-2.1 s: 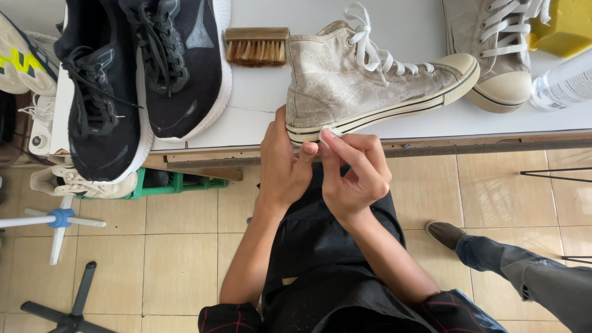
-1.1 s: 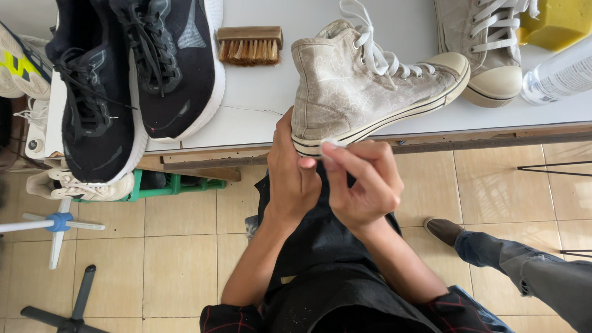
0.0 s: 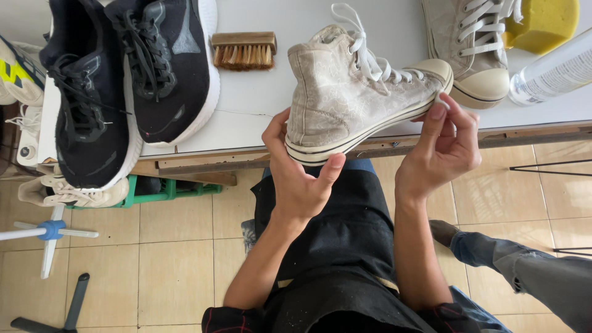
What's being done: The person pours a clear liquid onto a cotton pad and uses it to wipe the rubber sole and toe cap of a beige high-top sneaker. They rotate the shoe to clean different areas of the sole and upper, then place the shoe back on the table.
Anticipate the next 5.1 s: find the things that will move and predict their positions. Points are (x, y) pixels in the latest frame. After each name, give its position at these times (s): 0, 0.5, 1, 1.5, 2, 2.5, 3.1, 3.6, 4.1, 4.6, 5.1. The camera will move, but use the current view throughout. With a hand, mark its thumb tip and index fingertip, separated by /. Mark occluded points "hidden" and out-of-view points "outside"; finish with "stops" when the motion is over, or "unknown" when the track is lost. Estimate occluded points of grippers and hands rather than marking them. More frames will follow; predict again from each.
beige high-top sneaker: (356, 98) (360, 96) (357, 95) (354, 87) (360, 95) (374, 106) (386, 113) (428, 107) (418, 107) (405, 114) (403, 113)
white cotton pad: (441, 100) (389, 124) (365, 137) (392, 115) (356, 154) (352, 173) (358, 189) (454, 190) (471, 169) (462, 146) (468, 148)
left hand: (339, 158)/(289, 112) (345, 158)/(293, 108) (339, 161)/(292, 105) (335, 148)/(290, 105) (346, 162)/(293, 105) (373, 171)/(307, 115) (369, 199)/(318, 153) (410, 185)/(400, 179) (377, 138)/(355, 24) (361, 137)/(361, 53) (364, 138)/(356, 53)
right hand: (441, 105)/(441, 98) (388, 129)/(389, 123) (362, 142)/(368, 132) (387, 122)/(392, 110) (348, 154)/(354, 151) (348, 176)/(351, 172) (355, 188)/(363, 189) (431, 194)/(451, 191) (468, 174)/(470, 174) (462, 145)/(459, 140) (466, 155)/(468, 148)

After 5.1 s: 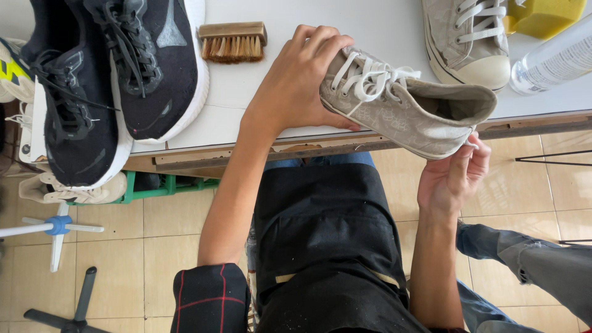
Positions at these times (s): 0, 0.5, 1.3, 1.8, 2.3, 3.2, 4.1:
white cotton pad: (471, 142) (479, 128) (478, 109) (479, 112) (479, 121) (477, 122) (382, 136)
left hand: (361, 133)/(351, 43) (359, 157)/(316, 98) (360, 139)/(313, 98) (358, 141)/(316, 96) (360, 139)/(311, 108) (359, 140)/(318, 97) (344, 157)/(328, 101)
right hand: (468, 149)/(471, 141) (477, 135)/(473, 125) (484, 117)/(476, 110) (476, 120)/(469, 115) (480, 129)/(475, 122) (479, 132)/(477, 125) (380, 141)/(383, 133)

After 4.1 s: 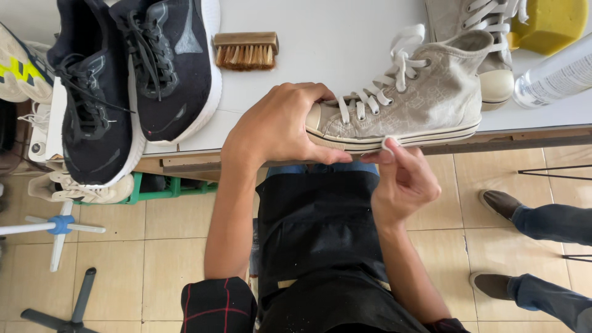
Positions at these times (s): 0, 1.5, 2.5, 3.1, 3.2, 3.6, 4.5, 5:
beige high-top sneaker: (409, 105) (408, 105) (406, 104) (375, 120) (362, 127) (298, 217) (353, 266) (363, 275)
white cotton pad: (388, 143) (381, 141) (480, 122) (467, 149) (454, 162) (372, 254) (337, 198) (373, 202)
left hand: (351, 162)/(336, 108) (345, 171)/(329, 103) (342, 163)/(335, 104) (266, 111)/(280, 67) (236, 101)/(268, 67) (235, 125)/(279, 98) (338, 169)/(365, 177) (342, 164)/(380, 177)
right hand: (386, 149)/(389, 141) (375, 143)/(383, 139) (481, 127)/(478, 124) (471, 160)/(468, 150) (461, 170)/(458, 161) (378, 248)/(373, 243) (338, 203)/(333, 198) (342, 201)/(341, 195)

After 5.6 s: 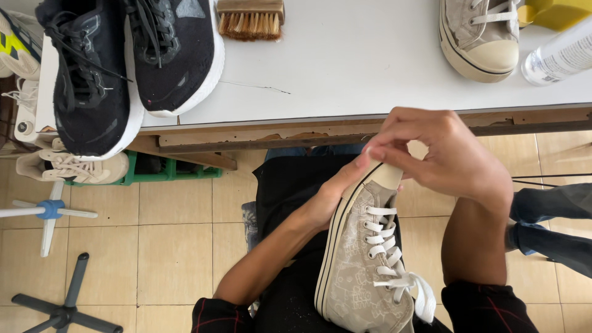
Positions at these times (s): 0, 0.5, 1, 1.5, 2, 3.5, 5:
beige high-top sneaker: (365, 252) (357, 251) (342, 247) (309, 249) (330, 247) (292, 252) (358, 93)
white cotton pad: (368, 151) (360, 157) (377, 162) (352, 214) (356, 165) (317, 209) (438, 124)
left hand: (369, 155)/(402, 153) (366, 169)/(381, 177) (344, 168)/(368, 171) (288, 157)/(312, 164) (307, 167)/(345, 146) (239, 182)/(274, 153) (259, 97)/(240, 79)
right hand: (373, 155)/(367, 155) (363, 153)/(358, 163) (379, 164)/(375, 163) (350, 218)/(352, 216) (357, 170)/(358, 165) (318, 217)/(316, 214) (443, 132)/(440, 119)

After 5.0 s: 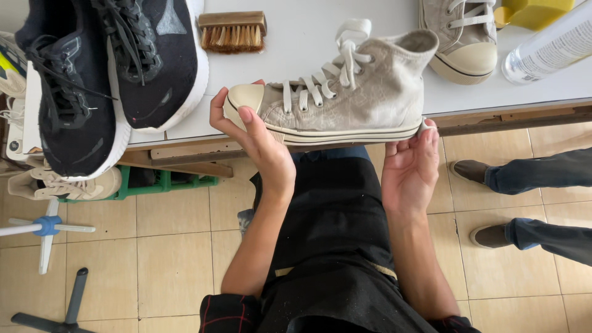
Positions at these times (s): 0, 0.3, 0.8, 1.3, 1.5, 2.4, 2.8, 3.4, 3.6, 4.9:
beige high-top sneaker: (344, 100) (346, 95) (352, 101) (347, 107) (350, 119) (369, 89) (367, 90) (355, 84) (350, 87) (349, 89)
white cotton pad: (426, 126) (424, 115) (349, 146) (353, 153) (371, 166) (400, 157) (420, 128) (438, 128) (445, 114) (433, 112)
left hand: (245, 110)/(226, 92) (252, 119)/(225, 102) (268, 151)/(243, 120) (309, 180)/(250, 170) (351, 200)/(279, 196) (390, 159)/(376, 120) (348, 168)/(429, 94) (401, 163)/(392, 83) (362, 143)/(415, 84) (383, 148)/(397, 75)
right hand: (431, 134)/(428, 121) (425, 127)/(426, 113) (337, 156)/(347, 144) (343, 167)/(348, 154) (369, 173)/(371, 169) (406, 164)/(400, 157) (426, 134)/(416, 126) (445, 137)/(436, 135) (451, 118)/(443, 115) (430, 115)/(434, 110)

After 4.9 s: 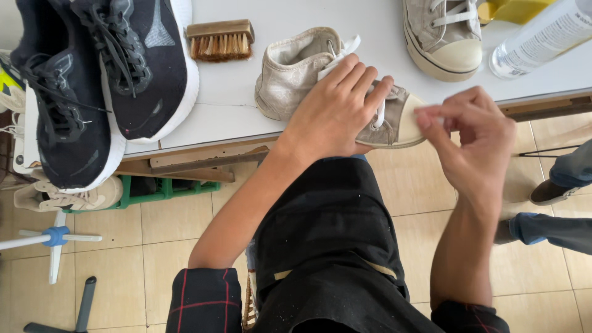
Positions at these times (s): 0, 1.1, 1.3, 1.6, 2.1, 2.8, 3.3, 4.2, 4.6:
white cotton pad: (421, 113) (408, 91) (408, 95) (402, 103) (403, 114) (410, 141) (420, 124) (407, 90) (428, 107)
right hand: (417, 116)/(421, 110) (412, 90)/(409, 93) (411, 96)/(409, 95) (407, 104)/(406, 100) (402, 117)/(405, 108) (399, 150)/(406, 139) (410, 128)/(418, 121) (410, 88)/(409, 86) (434, 110)/(433, 105)

